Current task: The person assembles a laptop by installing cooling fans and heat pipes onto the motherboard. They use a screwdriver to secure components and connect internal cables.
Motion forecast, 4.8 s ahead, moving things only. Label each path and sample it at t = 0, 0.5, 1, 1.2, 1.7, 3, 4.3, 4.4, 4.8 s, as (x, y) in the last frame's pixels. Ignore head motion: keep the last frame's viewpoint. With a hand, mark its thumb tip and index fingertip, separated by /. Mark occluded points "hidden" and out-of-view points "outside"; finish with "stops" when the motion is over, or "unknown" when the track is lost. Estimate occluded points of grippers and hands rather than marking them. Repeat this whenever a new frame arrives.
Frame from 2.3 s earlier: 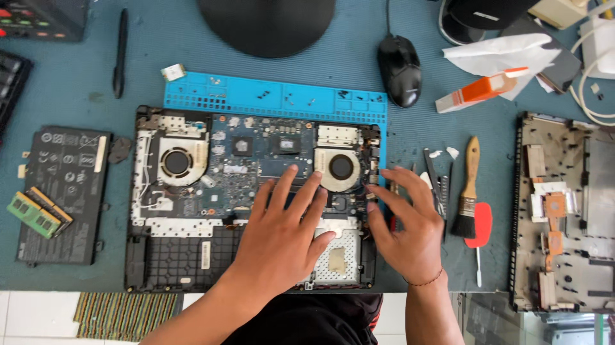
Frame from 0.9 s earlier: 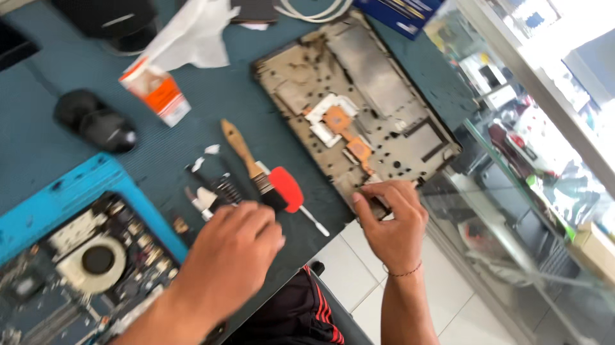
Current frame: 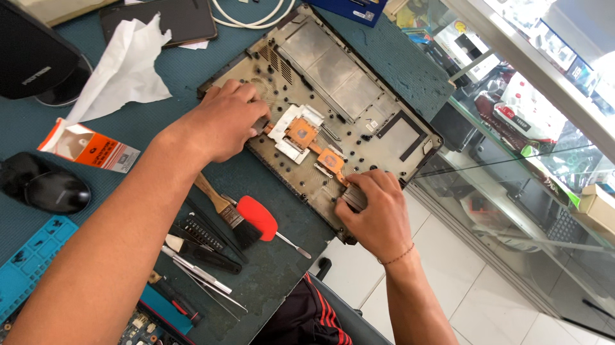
copper heat pipe heatsink assembly: (314, 147) (269, 199) outside outside outside outside stops
left hand: (254, 131)/(262, 116) (177, 220)/(179, 199) outside outside outside outside outside outside outside
right hand: (340, 200)/(347, 181) (327, 227)/(325, 204) (195, 337)/(175, 335) outside outside (42, 324)/(22, 334) (48, 326)/outside (51, 323)/(19, 344) (48, 325)/(20, 344)

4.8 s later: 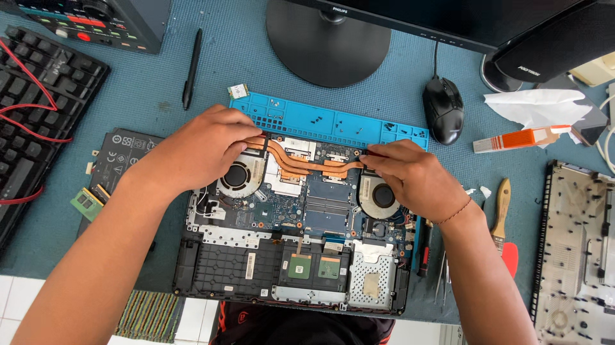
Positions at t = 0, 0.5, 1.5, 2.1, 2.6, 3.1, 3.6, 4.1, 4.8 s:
copper heat pipe heatsink assembly: (307, 165) (310, 165) (297, 164) (293, 164) (290, 161) (316, 166) (312, 166) stops
left hand: (243, 147)/(254, 146) (249, 154)/(261, 136) (374, 168)/(376, 163) (375, 167)/(378, 161) (369, 181)/(379, 163) (268, 191)/(283, 139) (247, 180)/(255, 127) (235, 194)/(244, 124) (236, 193)/(245, 127)
right hand: (378, 168)/(360, 160) (398, 172)/(392, 150) (421, 168)/(412, 157) (420, 171)/(418, 160) (418, 172)/(417, 160) (401, 171)/(399, 157) (397, 168)/(396, 160) stops

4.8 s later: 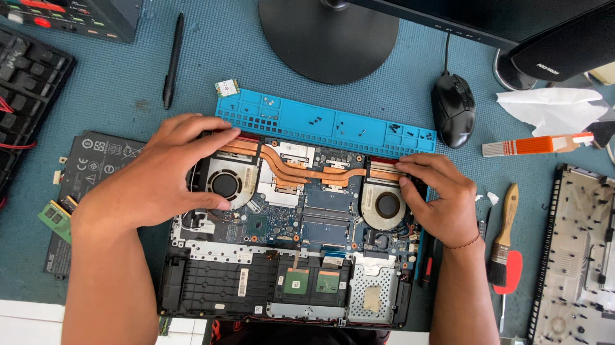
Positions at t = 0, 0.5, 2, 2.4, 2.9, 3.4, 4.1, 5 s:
left hand: (227, 205)/(236, 130) (273, 211)/(286, 152) (277, 207)/(291, 153) stops
right hand: (403, 175)/(398, 167) (403, 175)/(399, 165) (403, 173)/(399, 167) (404, 174)/(398, 168) (404, 174)/(398, 166) (404, 175)/(398, 167) (404, 174)/(400, 167) (344, 210)/(337, 198)

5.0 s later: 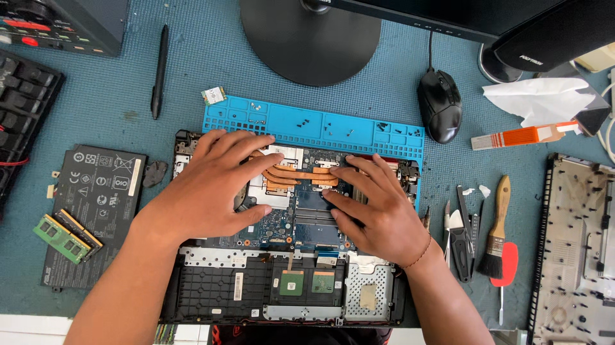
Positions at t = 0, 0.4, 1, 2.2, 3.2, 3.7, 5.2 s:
copper heat pipe heatsink assembly: (300, 175) (300, 175) (300, 174) (236, 152) (296, 174) (301, 175) (290, 175)
left hand: (270, 211)/(281, 156) (269, 210)/(282, 157) (268, 210)/(281, 156) (205, 196)/(209, 138) (217, 207)/(223, 140) (221, 182)/(225, 136) (397, 184)/(396, 182)
right hand: (332, 209)/(326, 198) (333, 206)/(326, 196) (329, 205)/(321, 190) (240, 207)/(229, 173) (420, 161)/(424, 147) (420, 166)/(419, 158) (415, 172)/(412, 155)

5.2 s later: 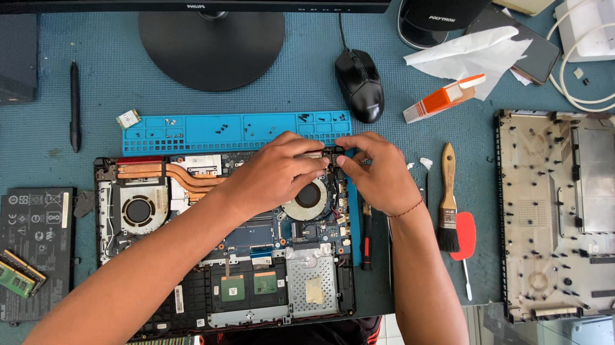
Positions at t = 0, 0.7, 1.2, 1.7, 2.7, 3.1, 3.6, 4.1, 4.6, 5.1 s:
copper heat pipe heatsink assembly: (215, 182) (216, 182) (201, 181) (215, 183) (203, 185) (188, 183) (186, 181) (188, 181) (174, 173) (241, 175)
left hand: (321, 172)/(324, 170) (320, 172)/(325, 165) (309, 177)/(316, 159) (301, 176)/(317, 172) (297, 178)/(319, 155) (284, 179)/(298, 155) (283, 179)/(286, 150) (287, 177)/(287, 155) (272, 179)/(271, 157) (250, 182)/(254, 162)
right hand: (344, 156)/(340, 139) (345, 156)/(338, 141) (345, 159)/(341, 140) (351, 163)/(339, 143) (346, 159)/(340, 141) (345, 158)/(339, 141) (354, 152)/(344, 136) (354, 153)/(349, 134) (356, 152)/(349, 135) (341, 158)/(336, 141)

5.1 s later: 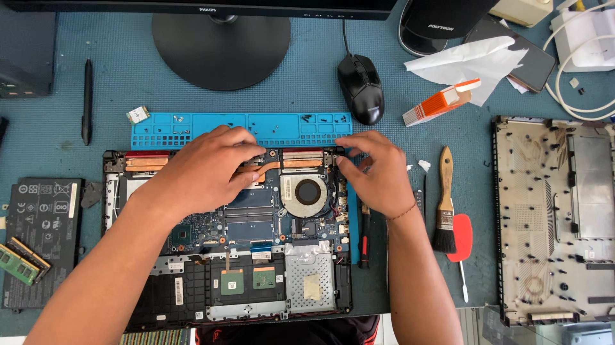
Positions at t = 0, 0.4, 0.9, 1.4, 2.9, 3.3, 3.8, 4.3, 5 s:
copper heat pipe heatsink assembly: (245, 171) (247, 171) (248, 171) (237, 171) (227, 177) stops
left hand: (254, 177)/(258, 158) (255, 178)/(265, 161) (255, 181)/(267, 170) (273, 196)/(272, 166) (269, 233)/(258, 194) (268, 232)/(257, 194) (288, 246)/(293, 241) (216, 291)/(235, 308) (99, 325)/(103, 279)
right hand: (342, 157)/(338, 140) (342, 157)/(338, 141) (338, 164)/(322, 145) (336, 164)/(323, 139) (333, 173)/(327, 147) (326, 175)/(320, 152) (352, 176)/(352, 180) (362, 185)/(381, 195) (363, 243)/(368, 242)

